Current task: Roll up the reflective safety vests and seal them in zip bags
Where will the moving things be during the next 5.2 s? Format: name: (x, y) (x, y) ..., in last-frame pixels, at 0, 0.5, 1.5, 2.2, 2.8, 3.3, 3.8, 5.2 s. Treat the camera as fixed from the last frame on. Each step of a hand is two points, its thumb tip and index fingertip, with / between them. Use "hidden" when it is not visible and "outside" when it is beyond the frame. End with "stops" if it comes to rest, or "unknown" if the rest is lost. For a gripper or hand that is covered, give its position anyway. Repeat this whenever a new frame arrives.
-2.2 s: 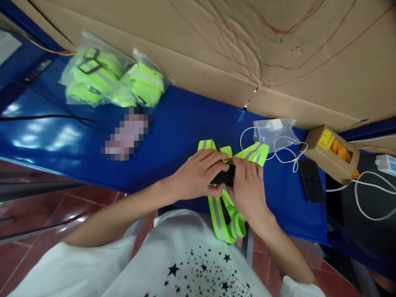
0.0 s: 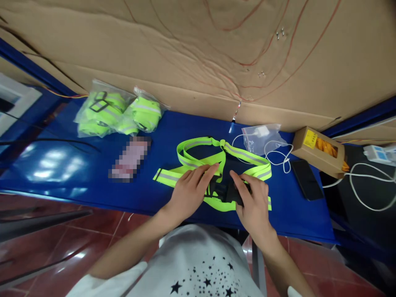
neon yellow reflective strap vest: (218, 172) (220, 172) (238, 177) (236, 144) (225, 139) (231, 147) (223, 129) (225, 134)
left hand: (199, 181)/(218, 166) (193, 181)/(213, 162) (243, 205)/(243, 172) (250, 141)/(253, 146) (242, 140)/(242, 124) (251, 157)/(262, 153) (236, 127)/(243, 121) (226, 134)/(232, 131)
right hand: (245, 197)/(230, 174) (247, 196)/(237, 168) (252, 181)/(263, 133) (251, 131)/(247, 123) (242, 162)/(249, 89) (256, 136)/(255, 118) (245, 139)/(250, 89) (246, 141)/(245, 108)

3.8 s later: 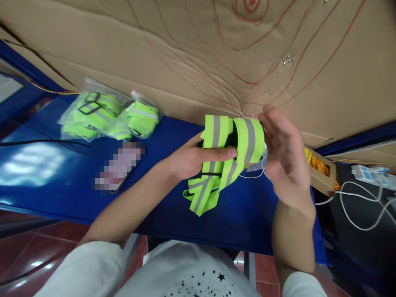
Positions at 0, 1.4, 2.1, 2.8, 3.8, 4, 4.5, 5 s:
neon yellow reflective strap vest: (226, 152) (228, 156) (198, 113) (211, 135) (224, 151) (228, 157) (234, 160) (239, 165)
left hand: (242, 154)/(247, 144) (230, 156)/(236, 153) (196, 129)/(209, 103) unknown
right hand: (252, 169)/(259, 117) (251, 168)/(254, 136) (216, 167)/(212, 158) (209, 203)/(198, 187) (225, 163)/(233, 126) (231, 168)/(231, 132) (233, 167)/(232, 141) (244, 158)/(237, 140)

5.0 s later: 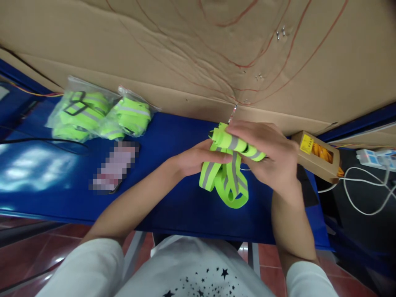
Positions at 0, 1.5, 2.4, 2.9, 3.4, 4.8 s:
neon yellow reflective strap vest: (231, 157) (243, 132) (234, 141) (217, 132) (218, 138) (207, 146)
left hand: (231, 159)/(240, 152) (251, 175)/(243, 126) (231, 143)/(240, 144) (213, 122)/(220, 105) (221, 136)/(225, 127) (214, 161)/(217, 146)
right hand: (238, 149)/(227, 129) (239, 142)/(262, 109) (238, 138)/(238, 126) (232, 168)/(224, 127) (217, 174)/(215, 127) unknown

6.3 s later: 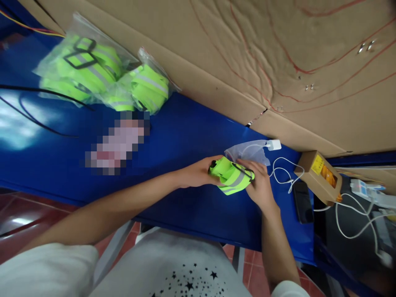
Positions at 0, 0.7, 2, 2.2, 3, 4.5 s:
left hand: (228, 189)/(232, 171) (229, 190)/(231, 174) (230, 190)/(230, 167) (231, 189)/(234, 157) (234, 184)/(230, 172) (230, 178)/(222, 157)
right hand: (244, 176)/(237, 161) (255, 170)/(252, 160) (237, 179)/(234, 160) (238, 178)/(236, 161) (246, 173)/(242, 167) (248, 172)/(243, 164)

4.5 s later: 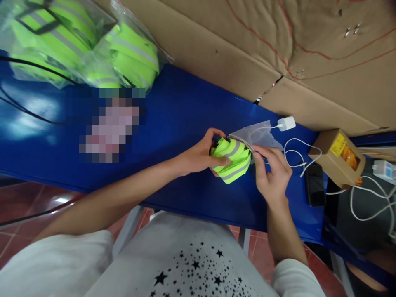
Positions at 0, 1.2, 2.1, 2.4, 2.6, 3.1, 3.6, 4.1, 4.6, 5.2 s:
neon yellow reflective strap vest: (231, 160) (233, 173) (230, 179) (231, 173) (231, 171) (231, 169) (240, 159) (234, 175) (230, 170) (225, 172)
clear plastic zip bag: (257, 139) (273, 136) (248, 130) (261, 136) (261, 139) (264, 128) (257, 95) (223, 114) (237, 132) (210, 128)
left hand: (234, 163)/(226, 139) (231, 181)/(228, 158) (232, 184)/(234, 159) (235, 178)/(228, 141) (235, 174)/(227, 137) (235, 174)/(227, 158) (238, 169)/(228, 147) (237, 161)/(240, 141) (240, 181)/(240, 153) (234, 163)/(229, 146)
right hand: (256, 156)/(250, 147) (272, 158)/(270, 145) (245, 164)/(235, 162) (249, 161)/(240, 156) (252, 158)/(242, 154) (246, 167)/(237, 160) (244, 162)/(246, 147) (230, 165)/(234, 156) (224, 167)/(250, 143) (221, 174)/(240, 135)

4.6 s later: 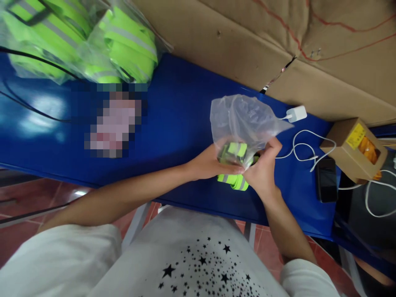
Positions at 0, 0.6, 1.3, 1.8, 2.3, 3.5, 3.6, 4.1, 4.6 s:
neon yellow reflective strap vest: (235, 165) (230, 167) (240, 157) (238, 158) (227, 157) (235, 147) (239, 147) (241, 146) (232, 141)
clear plastic zip bag: (243, 124) (214, 120) (215, 98) (222, 110) (231, 102) (234, 107) (229, 109) (213, 119) (218, 103)
left hand: (246, 176)/(246, 147) (240, 157)/(234, 139) (240, 149)/(235, 129) (245, 155)/(240, 137) (244, 151)/(237, 138) (247, 153)/(246, 141) (246, 149)/(248, 140) (244, 150)/(245, 136) (241, 147)/(239, 139)
right hand: (229, 161)/(257, 136) (226, 169)/(246, 128) (245, 148)/(248, 141) (242, 150)/(257, 143) (238, 154)/(243, 147) (242, 153)/(264, 146) (248, 151)/(267, 147) (258, 142)/(264, 145) (238, 153)/(251, 147)

